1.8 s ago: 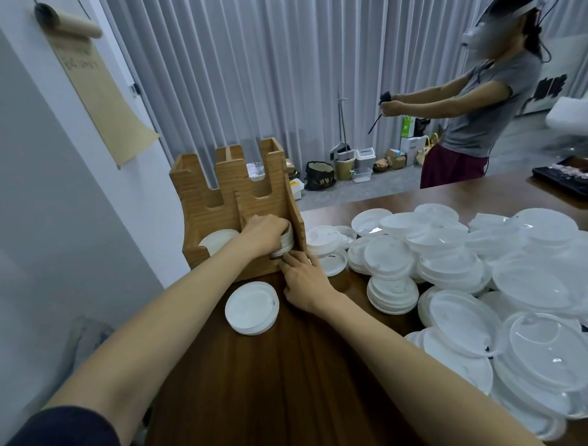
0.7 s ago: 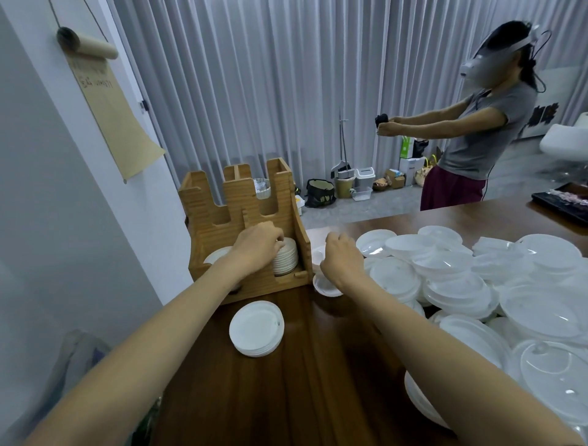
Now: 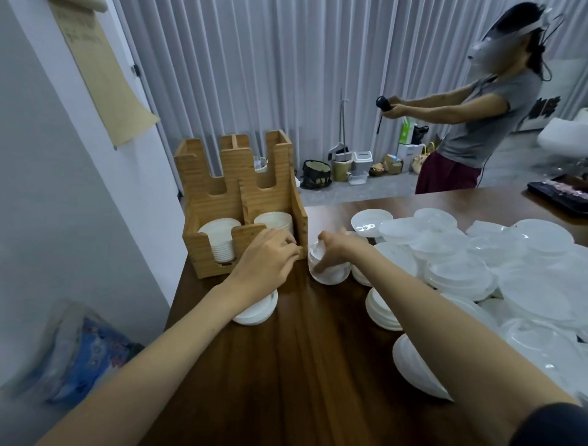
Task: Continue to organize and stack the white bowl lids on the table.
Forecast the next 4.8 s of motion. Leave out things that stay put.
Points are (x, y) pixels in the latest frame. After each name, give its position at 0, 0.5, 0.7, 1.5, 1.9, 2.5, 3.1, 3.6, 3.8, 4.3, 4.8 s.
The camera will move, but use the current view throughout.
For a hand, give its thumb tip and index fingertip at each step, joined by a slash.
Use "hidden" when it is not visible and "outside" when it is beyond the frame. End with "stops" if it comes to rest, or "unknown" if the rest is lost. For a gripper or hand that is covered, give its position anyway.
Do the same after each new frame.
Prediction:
stack of white lids: (257, 308) (257, 308) (257, 308) (250, 305) (251, 303) (246, 293) (244, 289) stops
small stack of white lids: (323, 257) (295, 256) (272, 259) (249, 293) (250, 293) (244, 284) stops
single white lid: (332, 275) (332, 275) (332, 275) (332, 275) (332, 275) (332, 275) (316, 300) (319, 303) (319, 307) (308, 311) (308, 311)
small stack of white lids: (397, 259) (397, 259) (397, 259) (397, 259) (397, 259) (397, 259) (397, 259) (392, 265) (392, 265) (295, 272) (222, 257)
left hand: (295, 254)/(296, 254) (282, 281)/(287, 262) (283, 294)/(278, 265) (236, 308)/(250, 296) (240, 316)/(256, 303) (254, 296)/(257, 282) (293, 306)/(318, 300) (320, 320)/(319, 319) (318, 321)/(315, 324) (307, 295)/(301, 267) (233, 275)/(238, 261)
right hand: (309, 271)/(322, 238) (274, 270)/(299, 225) (258, 268)/(275, 241) (239, 327)/(270, 256) (239, 322)/(271, 255) (292, 301)/(298, 269) (325, 304)/(322, 306) (371, 266)/(382, 247) (358, 268)/(375, 243) (311, 244)/(279, 265) (279, 260)/(267, 269)

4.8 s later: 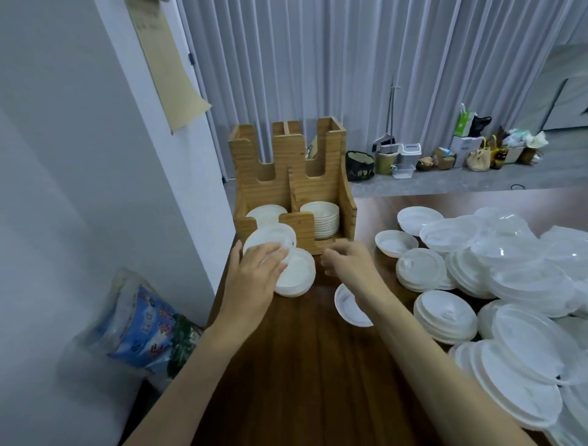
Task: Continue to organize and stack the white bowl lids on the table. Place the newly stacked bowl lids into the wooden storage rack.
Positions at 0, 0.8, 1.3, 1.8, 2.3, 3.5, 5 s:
stack of white lids: (296, 274) (290, 273) (285, 271) (280, 256) (252, 191) (263, 209) (269, 207)
small stack of white lids: (270, 242) (287, 263) (282, 262) (279, 249) (251, 185) (262, 203) (268, 201)
left hand: (280, 260)/(284, 247) (292, 286)/(299, 273) (295, 297)/(293, 273) (284, 279)/(290, 253) (252, 211)/(250, 192) (267, 217)/(268, 211) (259, 206)/(264, 208)
right hand: (326, 250)/(313, 258) (307, 271)/(301, 260) (308, 266)/(300, 263) (294, 235)/(290, 243) (276, 196)/(270, 209) (264, 254)/(264, 251) (264, 254)/(267, 257)

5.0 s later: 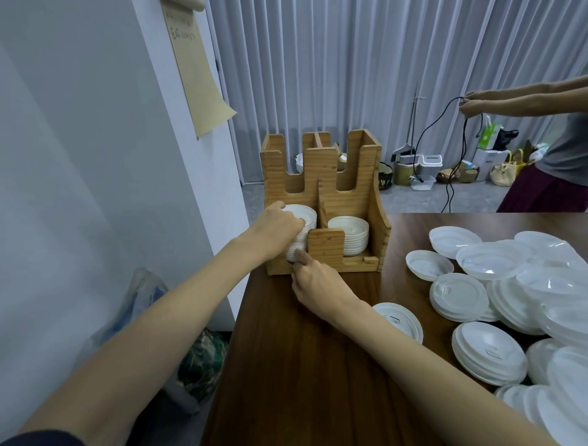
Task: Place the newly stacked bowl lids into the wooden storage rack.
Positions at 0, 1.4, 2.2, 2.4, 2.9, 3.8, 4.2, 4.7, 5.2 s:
stack of white lids: (300, 223) (297, 194) (295, 204) (296, 211) (293, 193) (296, 215) (297, 216) (295, 208) (296, 208)
small stack of white lids: (300, 216) (296, 189) (294, 198) (295, 206) (292, 188) (295, 209) (296, 209) (294, 200) (295, 201)
left hand: (289, 220)/(293, 222) (291, 203)/(290, 186) (299, 215)/(299, 198) (301, 220)/(304, 208) (293, 213)/(290, 194) (295, 229)/(299, 217) (291, 226)/(299, 217) (287, 216)/(289, 210) (295, 217)/(297, 209)
right hand: (292, 271)/(294, 272) (312, 184)/(307, 197) (320, 217)/(316, 213) (310, 254)/(308, 247) (312, 262)/(311, 252) (312, 264)/(306, 253) (311, 268)/(306, 253) stops

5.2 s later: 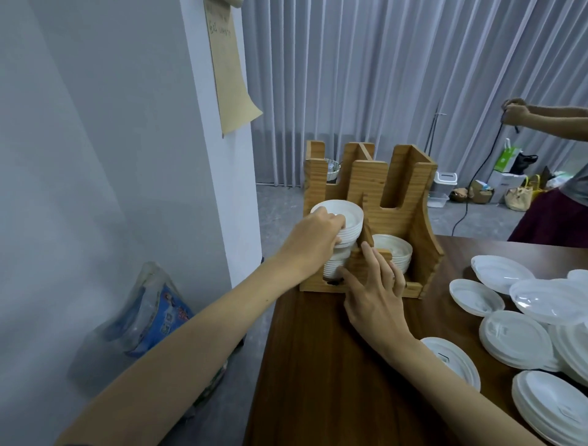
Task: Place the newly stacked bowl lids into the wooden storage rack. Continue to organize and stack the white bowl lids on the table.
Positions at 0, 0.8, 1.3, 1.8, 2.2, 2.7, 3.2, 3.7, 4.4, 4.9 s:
stack of white lids: (340, 223) (337, 230) (336, 234) (335, 232) (333, 230) (336, 236) stops
single white lid: (451, 364) (451, 364) (451, 364) (451, 364) (451, 364) (451, 364) (451, 364) (473, 386) (482, 391) (527, 429)
small stack of white lids: (339, 215) (336, 222) (335, 227) (334, 226) (334, 226) (335, 230) stops
thin stack of white lids: (517, 338) (517, 338) (517, 338) (517, 338) (517, 338) (517, 338) (517, 338) (505, 339) (481, 335) (438, 324)
left hand: (339, 233)/(341, 224) (338, 240)/(340, 231) (338, 248)/(341, 242) (340, 241)/(344, 239) (344, 247)/(350, 234) (346, 249)/(342, 243) (406, 295)/(413, 278) (459, 405)/(450, 333) (443, 401)/(439, 365) (431, 352)/(431, 333)
right hand: (353, 290)/(345, 268) (352, 291)/(343, 265) (349, 288)/(343, 266) (349, 290)/(342, 266) (350, 291)/(342, 264) (351, 296)/(345, 276) (431, 309)/(431, 289) (493, 340)/(479, 302) (464, 342)/(462, 292) (458, 317)/(450, 296)

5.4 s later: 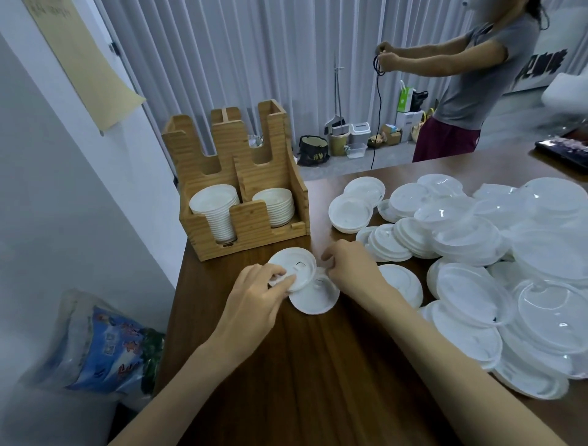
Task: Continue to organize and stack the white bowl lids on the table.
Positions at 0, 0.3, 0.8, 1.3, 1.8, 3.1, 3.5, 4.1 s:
single white lid: (315, 295) (315, 295) (306, 293) (303, 291) (307, 287) (308, 294) (304, 288) (303, 290)
thin stack of white lids: (292, 269) (296, 279) (302, 282) (302, 285) (306, 280) hidden hidden hidden
small stack of white lids: (401, 285) (401, 285) (401, 285) (401, 285) (387, 291) (297, 275) (300, 279) (300, 282)
left hand: (281, 295)/(290, 277) (286, 301)/(294, 291) (284, 303)/(298, 292) (295, 312)/(301, 302) (314, 310)/(314, 292) (300, 296)/(301, 292) (303, 299)/(303, 296) (310, 299)/(307, 299)
right hand: (333, 266)/(323, 257) (326, 275)/(323, 274) (321, 265)/(330, 282) (321, 274)/(320, 274) (370, 309)/(367, 260) (324, 273)/(322, 280) (325, 276)/(318, 284) (320, 271)/(317, 280)

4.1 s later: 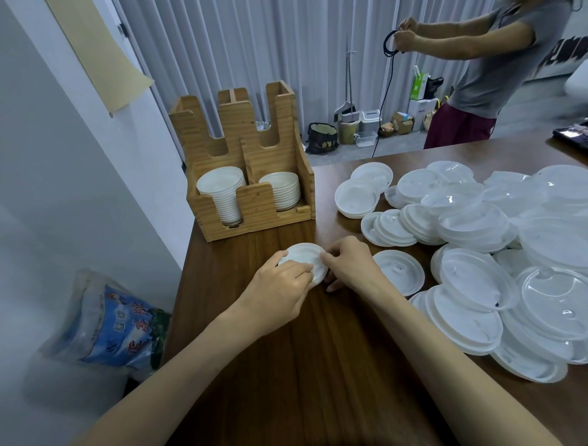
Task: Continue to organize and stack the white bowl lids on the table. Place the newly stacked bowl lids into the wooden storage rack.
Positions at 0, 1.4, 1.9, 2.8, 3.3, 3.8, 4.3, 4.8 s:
single white lid: (307, 270) (303, 274) (303, 274) (299, 271) (298, 263) (287, 213) (283, 170) (280, 157)
small stack of white lids: (304, 262) (303, 269) (303, 269) (299, 268) (298, 259) (287, 209) (282, 166) (280, 152)
single white lid: (400, 272) (350, 258) (295, 248) (300, 262) (297, 255) (288, 208) (284, 164) (280, 153)
left hand: (313, 280)/(310, 281) (290, 257)/(292, 237) (281, 270)/(290, 255) (292, 285)/(301, 274) (293, 281)/(300, 265) (280, 233)/(284, 220) (279, 192)/(282, 180) (282, 166)/(278, 166)
right hand: (324, 254)/(321, 263) (367, 225)/(352, 221) (321, 220)/(315, 209) (314, 249)/(315, 259) (310, 252)/(310, 247) (293, 189)/(295, 195) (293, 166)/(296, 163) (291, 194)/(285, 205)

